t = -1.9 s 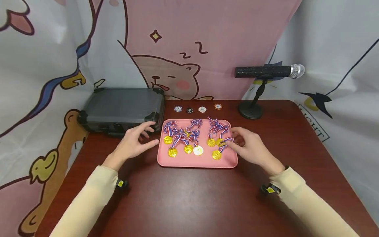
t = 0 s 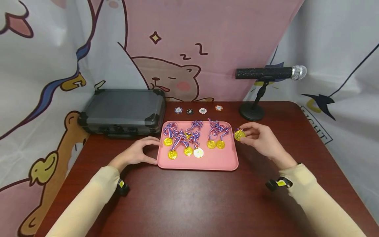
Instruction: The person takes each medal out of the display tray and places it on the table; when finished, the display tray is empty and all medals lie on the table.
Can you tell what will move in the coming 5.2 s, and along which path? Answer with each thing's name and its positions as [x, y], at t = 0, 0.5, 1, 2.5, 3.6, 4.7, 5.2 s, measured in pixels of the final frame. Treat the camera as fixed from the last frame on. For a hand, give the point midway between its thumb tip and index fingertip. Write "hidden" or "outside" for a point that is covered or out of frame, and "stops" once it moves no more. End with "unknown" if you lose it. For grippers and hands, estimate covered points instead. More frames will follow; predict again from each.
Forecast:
gold medal with striped ribbon: [239, 135] [247, 127] [238, 136] hidden [237, 136] stops
gold medal with striped ribbon: [220, 144] [220, 144] [220, 144] [220, 143] [243, 120] [250, 135] [247, 135]
right hand: [244, 134] [252, 125] [244, 134] [222, 144] [247, 119] [253, 135] [252, 134]

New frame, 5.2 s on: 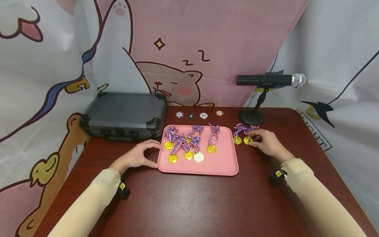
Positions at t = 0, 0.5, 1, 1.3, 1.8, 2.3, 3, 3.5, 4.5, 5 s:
gold medal with striped ribbon: [211, 149] [211, 149] [212, 149] [211, 149] [213, 149] [220, 141] [265, 117] [264, 134] [260, 143] [260, 143]
right hand: [252, 139] [230, 142] [213, 149] [212, 150] [215, 152] [223, 141] [269, 115] [269, 133] [265, 143] [264, 137]

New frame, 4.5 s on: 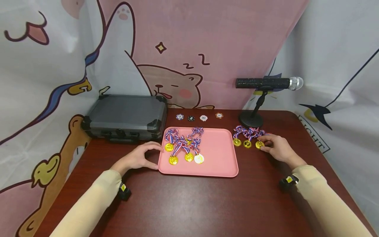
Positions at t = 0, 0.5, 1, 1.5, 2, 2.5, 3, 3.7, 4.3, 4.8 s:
gold medal with striped ribbon: [199, 159] [199, 159] [199, 159] [199, 158] [201, 157] [212, 153] [242, 131] [277, 126] [271, 142] [271, 147]
right hand: [264, 145] [264, 139] [218, 147] [202, 157] [203, 158] [214, 151] [246, 129] [283, 125] [276, 140] [276, 146]

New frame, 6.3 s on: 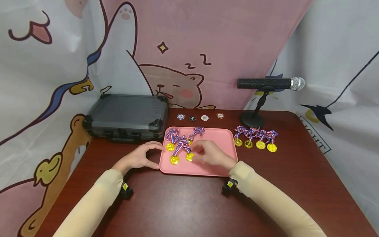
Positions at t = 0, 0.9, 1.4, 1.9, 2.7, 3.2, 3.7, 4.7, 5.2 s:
gold medal with striped ribbon: [190, 157] [196, 155] [216, 144] [231, 137] [225, 129] [231, 124] [235, 124] [246, 132] [243, 154]
gold medal with striped ribbon: [175, 160] [175, 160] [188, 158] [220, 158] [218, 155] [217, 146] [224, 147] stops
right hand: [194, 154] [199, 157] [218, 143] [233, 135] [229, 128] [233, 122] [237, 122] [250, 128] [246, 151]

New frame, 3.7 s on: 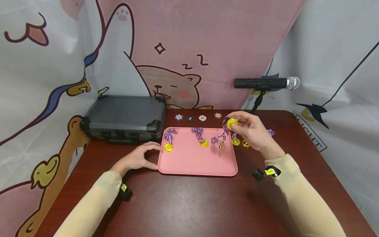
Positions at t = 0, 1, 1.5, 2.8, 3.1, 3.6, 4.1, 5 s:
gold medal with striped ribbon: [232, 124] [244, 131] [241, 153] [244, 165] stops
gold medal with striped ribbon: [222, 147] [221, 148] [221, 148] [221, 148] [221, 148] [222, 148] [228, 137] [267, 138]
right hand: [234, 122] [248, 128] [244, 150] [231, 146] [223, 147] [222, 147] [231, 135] [272, 138]

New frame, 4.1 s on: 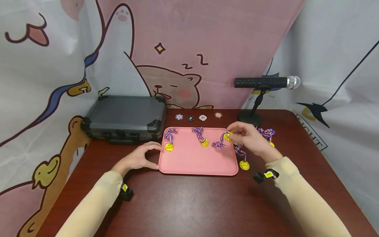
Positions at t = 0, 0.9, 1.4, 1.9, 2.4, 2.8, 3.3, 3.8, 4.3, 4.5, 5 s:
gold medal with striped ribbon: [229, 136] [268, 138] [262, 152] [258, 162] stops
gold medal with striped ribbon: [204, 143] [204, 143] [204, 143] [204, 143] [204, 143] [204, 143] [205, 142] [207, 145] [213, 146] [222, 142] [255, 134]
right hand: [232, 134] [272, 137] [266, 151] [261, 162] [263, 154] [235, 141] [206, 143] [208, 146] [216, 145] [225, 141] [259, 134]

